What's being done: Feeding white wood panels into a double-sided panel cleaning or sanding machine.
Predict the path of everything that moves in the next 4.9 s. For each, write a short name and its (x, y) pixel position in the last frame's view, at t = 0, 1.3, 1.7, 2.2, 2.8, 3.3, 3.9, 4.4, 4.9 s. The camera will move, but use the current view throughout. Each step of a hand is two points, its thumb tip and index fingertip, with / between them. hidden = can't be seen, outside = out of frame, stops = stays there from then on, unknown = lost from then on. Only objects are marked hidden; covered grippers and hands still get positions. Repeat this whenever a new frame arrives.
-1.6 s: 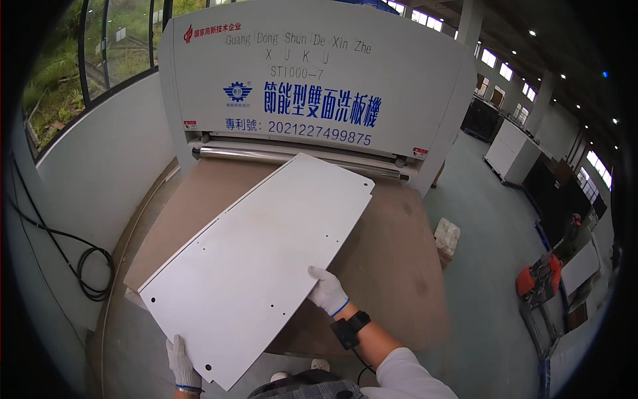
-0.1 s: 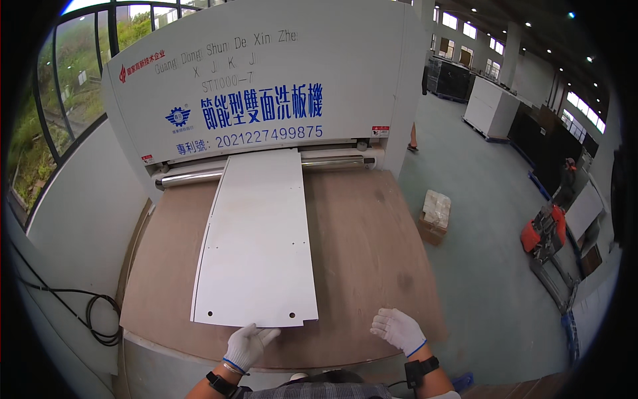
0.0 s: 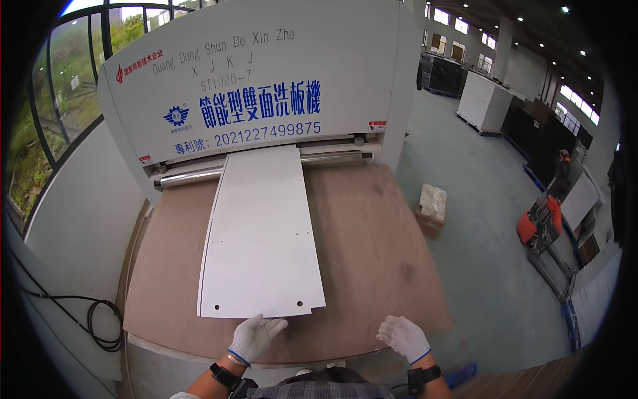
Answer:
white wood panel: (261, 227) hidden hidden hidden hidden (260, 166) stops
white wood panel: hidden hidden hidden hidden hidden (534, 383) (496, 384) (339, 256) (252, 277)
left hand: (258, 313)/(271, 308) (502, 370)/(502, 364) unknown
right hand: (403, 313)/(390, 316) outside outside outside outside/(534, 396) (567, 357)/(568, 348) (569, 344)/(563, 338) (451, 306)/(440, 304) (339, 293)/(343, 306)

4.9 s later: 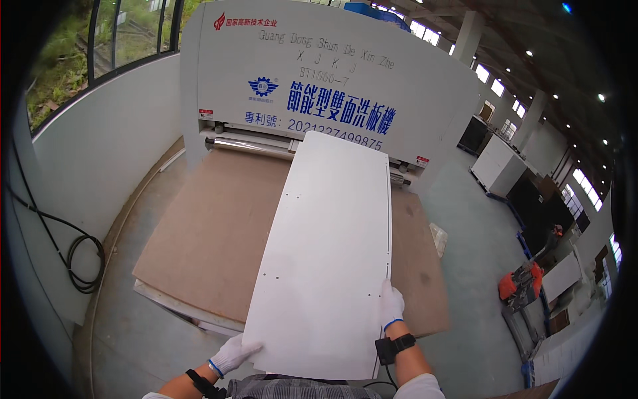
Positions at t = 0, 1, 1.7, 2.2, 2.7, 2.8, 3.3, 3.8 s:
white wood panel: (329, 249) (318, 232) (320, 220) (319, 216) (318, 211) (320, 210) (327, 202) (327, 202)
left hand: (262, 346)/(260, 340) (261, 305)/(262, 307) (250, 278)/(260, 278) (245, 269)/(256, 262) (248, 256)/(260, 253) (249, 253)/(260, 251) (288, 286)/(290, 291) (368, 322)/(369, 327)
right hand: (388, 279)/(382, 293) (366, 249)/(363, 263) (363, 300)/(356, 305) (364, 291)/(356, 296) (367, 281)/(356, 284) (366, 278)/(355, 281) (391, 317)/(384, 317) (424, 366)/(417, 362)

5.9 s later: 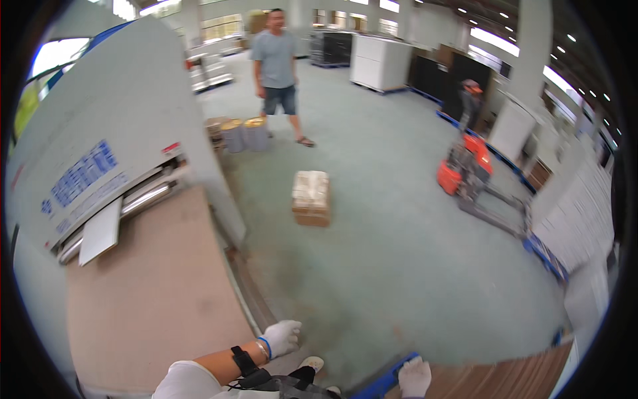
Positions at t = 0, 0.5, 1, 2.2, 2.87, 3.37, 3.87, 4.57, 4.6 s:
white wood panel: hidden hidden hidden outside outside outside (70, 313) (67, 321) (67, 319)
left hand: (296, 329)/(302, 329) (439, 363)/(443, 352) unknown
right hand: (425, 361)/(420, 365) outside/(425, 395) outside (482, 394)/(480, 384) (501, 375)/(500, 363) (388, 363)/(375, 346) (159, 304)/(181, 302) (132, 286)/(148, 292) (132, 285)/(148, 292)

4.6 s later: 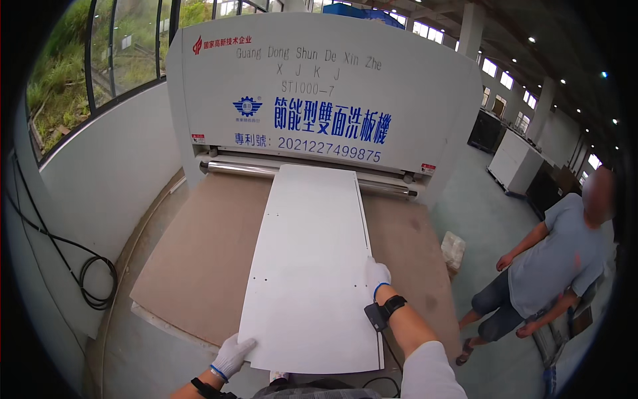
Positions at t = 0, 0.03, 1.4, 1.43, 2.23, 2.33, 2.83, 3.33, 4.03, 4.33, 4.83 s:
white wood panel: (312, 259) (311, 258) (302, 246) (302, 246) (302, 232) (311, 192) stops
left hand: (253, 339)/(254, 337) (252, 338)/(253, 336) (233, 285)/(241, 289) (234, 284)/(242, 289) (223, 283)/(233, 289) (226, 293)/(235, 298) (261, 318)/(267, 321) (263, 321)/(271, 325) (264, 319)/(270, 324) (262, 323)/(270, 328) (294, 321)/(297, 326)
right hand: (371, 258)/(370, 270) (369, 257)/(369, 270) (355, 324)/(346, 329) (356, 324)/(346, 329) (362, 308)/(349, 309) (352, 310)/(343, 307) (337, 332)/(325, 333) (338, 343)/(326, 344) (336, 342)/(323, 343) (333, 342)/(321, 343) (350, 354)/(340, 352)

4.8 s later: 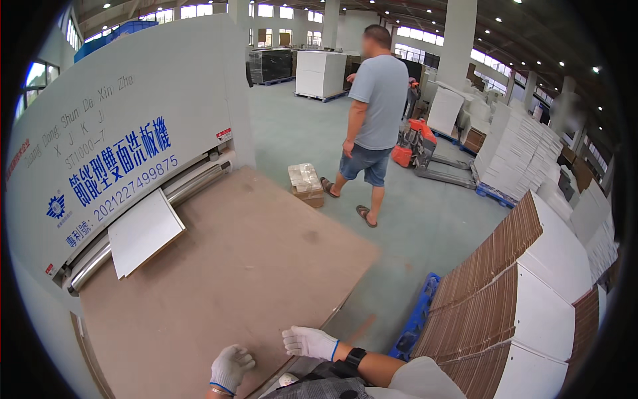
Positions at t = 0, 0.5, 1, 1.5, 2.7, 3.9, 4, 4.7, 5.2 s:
white wood panel: (544, 317) (544, 317) (544, 317) (543, 318) (514, 311) (347, 197) (299, 217) (167, 302) (149, 300)
left hand: (231, 347)/(238, 348) (320, 309)/(327, 319) (473, 320)/(473, 313) (506, 345)/(511, 331) (483, 322)/(496, 309) (271, 360)/(259, 345) (252, 365)/(243, 355) (207, 395)/(208, 391) (177, 385)/(185, 384)
right hand: (294, 329)/(286, 335) (379, 321)/(375, 326) (427, 342)/(425, 346) (439, 361)/(435, 363) (482, 310)/(473, 303) (419, 235)/(408, 243) (387, 233)/(379, 241) (227, 263)/(240, 274) (210, 268)/(218, 277)

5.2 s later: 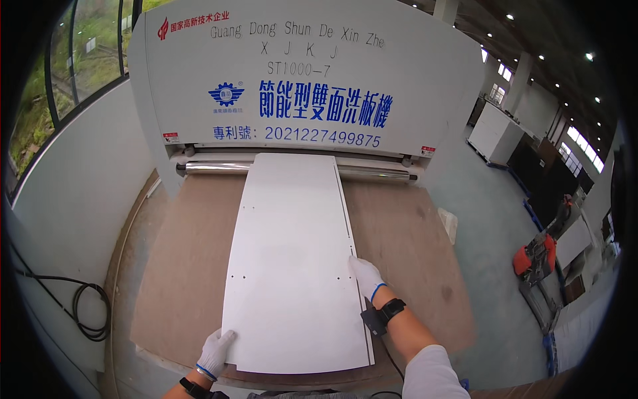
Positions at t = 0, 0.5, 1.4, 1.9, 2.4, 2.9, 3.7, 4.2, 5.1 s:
white wood panel: (294, 257) (289, 252) hidden hidden hidden hidden (294, 180) (294, 180) hidden
white wood panel: hidden hidden hidden hidden hidden hidden (540, 396) (554, 335) (312, 306)
left hand: (232, 332)/(238, 333) (228, 305)/(236, 305) unknown
right hand: (353, 259)/(349, 269) (357, 329)/(349, 339) (395, 326)/(386, 331) (467, 398)/(460, 395) outside outside (540, 378)/(538, 376) (548, 332)/(541, 322) (386, 298)/(381, 308)

